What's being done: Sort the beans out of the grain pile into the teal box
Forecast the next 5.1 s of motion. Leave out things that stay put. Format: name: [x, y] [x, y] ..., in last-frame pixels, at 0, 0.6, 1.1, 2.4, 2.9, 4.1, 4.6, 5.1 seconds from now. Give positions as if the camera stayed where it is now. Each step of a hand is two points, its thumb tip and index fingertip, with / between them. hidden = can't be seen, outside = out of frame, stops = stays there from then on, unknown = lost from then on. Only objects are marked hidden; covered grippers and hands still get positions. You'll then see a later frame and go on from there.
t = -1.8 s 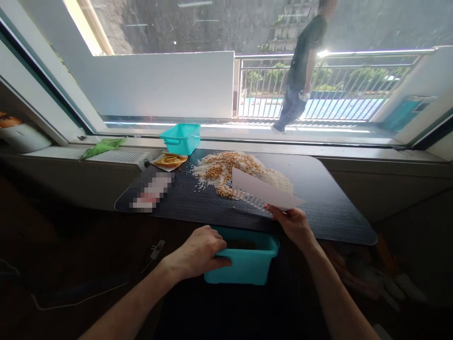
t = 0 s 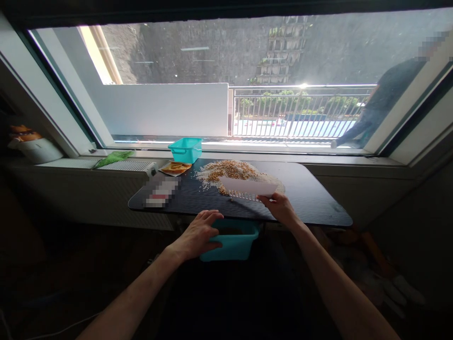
teal plastic box with beans: [230, 240] [229, 241] [229, 240] [227, 241] [220, 241] [236, 253] [250, 251] [262, 255]
white slotted plastic scraper: [247, 189] [257, 201] [252, 190] [242, 189] [235, 199] [262, 176] [296, 202] hidden
left hand: [220, 245]/[215, 241] [219, 246]/[215, 243] [220, 244]/[215, 243] [219, 244]/[212, 241] [211, 245]/[204, 240] [224, 258]/[215, 250] [244, 250]/[236, 244] [255, 257]/[241, 251]
right hand: [259, 196]/[258, 195] [269, 210]/[267, 209] [265, 198]/[263, 198] [255, 195]/[253, 195] [248, 202]/[247, 203] [276, 187]/[276, 190] [308, 212]/[308, 214] unknown

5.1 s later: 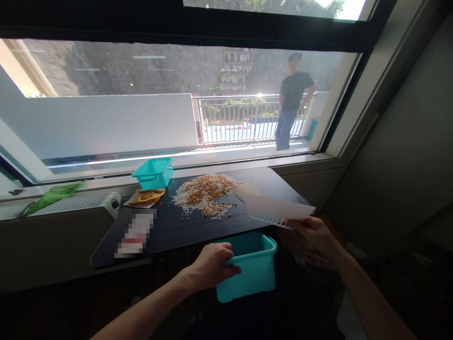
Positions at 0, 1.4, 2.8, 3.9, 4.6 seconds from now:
teal plastic box with beans: [245, 267] [233, 270] [229, 269] [231, 267] [217, 265]
white slotted plastic scraper: hidden hidden [236, 217] [256, 210] [227, 224]
left hand: [239, 272]/[226, 270] [225, 284]/[215, 285] [221, 282]/[210, 281] [221, 274]/[213, 275] [208, 268]/[199, 271]

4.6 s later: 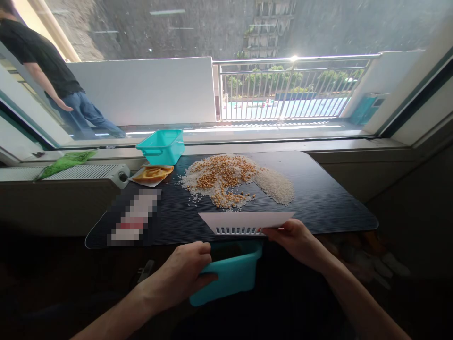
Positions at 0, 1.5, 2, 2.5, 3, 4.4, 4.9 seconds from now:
teal plastic box with beans: [226, 271] [208, 271] [207, 273] [206, 272] [214, 279] stops
white slotted plastic scraper: [244, 224] [240, 204] [239, 203] [251, 187] [252, 194] [230, 201] [241, 227]
left hand: [215, 273]/[203, 275] [195, 277]/[192, 275] [192, 281]/[186, 280] [189, 280]/[185, 280] [204, 287]/[194, 286] [202, 290]/[192, 286] [201, 289]/[188, 286]
right hand: [262, 230]/[256, 226] [250, 218]/[248, 218] [246, 218]/[246, 222] [258, 204]/[256, 205] [266, 203]/[265, 202] [248, 206]/[243, 204] [257, 227]/[253, 227]

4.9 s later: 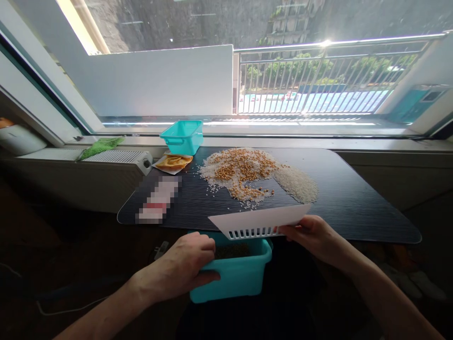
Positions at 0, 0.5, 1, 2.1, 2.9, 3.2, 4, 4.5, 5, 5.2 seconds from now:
teal plastic box with beans: [229, 266] [233, 269] [233, 267] [234, 273] [220, 274] [239, 283] stops
white slotted plastic scraper: [259, 222] [276, 189] [269, 188] [270, 204] [225, 214] [279, 204] [269, 188] [260, 188] [258, 212] [258, 183]
left hand: [216, 275]/[205, 270] [221, 274]/[210, 271] [222, 274]/[211, 270] [219, 289]/[205, 283] [200, 286]/[194, 284] [219, 298]/[211, 286] [229, 311]/[213, 295] [229, 311]/[211, 298] [227, 309]/[213, 294] [227, 308]/[210, 295]
right hand: [277, 224]/[271, 223] [291, 201]/[288, 200] [283, 200]/[280, 199] [287, 215]/[284, 216] [246, 217]/[239, 216] [295, 217]/[291, 217] [286, 200]/[282, 201] [276, 198]/[272, 198] [276, 215]/[273, 216] [275, 196]/[272, 196]

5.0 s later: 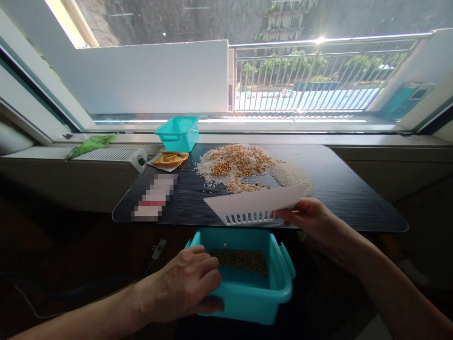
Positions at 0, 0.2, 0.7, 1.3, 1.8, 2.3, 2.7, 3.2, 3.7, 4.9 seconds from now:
teal plastic box with beans: [239, 274] [239, 275] [237, 273] [224, 271] [208, 269] [232, 274] [233, 272] stops
white slotted plastic scraper: [255, 206] [255, 178] [242, 183] [251, 208] [208, 210] [266, 178] [263, 178] [266, 179] [266, 180] [252, 190]
left hand: [225, 300]/[211, 287] [226, 299]/[209, 288] [223, 296]/[206, 285] [207, 295]/[193, 284] [193, 295]/[180, 285] [219, 298]/[204, 284] [220, 294]/[204, 281] stops
right hand: [273, 209]/[270, 209] [272, 191]/[268, 191] [259, 191]/[256, 192] [268, 214]/[263, 211] [231, 211]/[225, 211] [280, 189]/[279, 194] [278, 190]/[276, 194] [277, 191]/[276, 196] [276, 192]/[275, 197] [267, 202]/[264, 204]

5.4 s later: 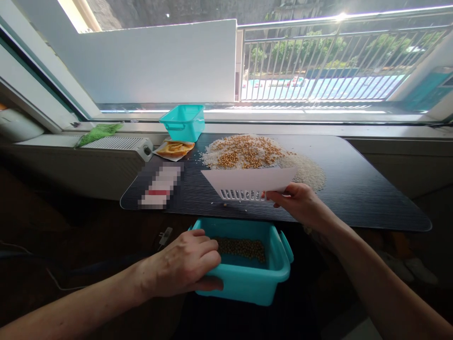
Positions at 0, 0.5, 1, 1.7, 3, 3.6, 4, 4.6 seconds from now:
teal plastic box with beans: [239, 261] [239, 262] [241, 261] [245, 263] [251, 261] stops
white slotted plastic scraper: [248, 184] [260, 198] [248, 184] [313, 172] [292, 184] [281, 188] [295, 188] [288, 174]
left hand: [223, 282]/[209, 270] [224, 283]/[210, 270] [227, 284]/[213, 269] [233, 276]/[220, 268] [240, 276]/[225, 264] [238, 275]/[222, 264] stops
right hand: [264, 194]/[261, 196] [281, 205]/[278, 209] [264, 196]/[260, 196] [322, 184]/[320, 187] [308, 198]/[304, 201] [297, 201]/[293, 203] [310, 204]/[304, 206] [303, 187]/[301, 192]

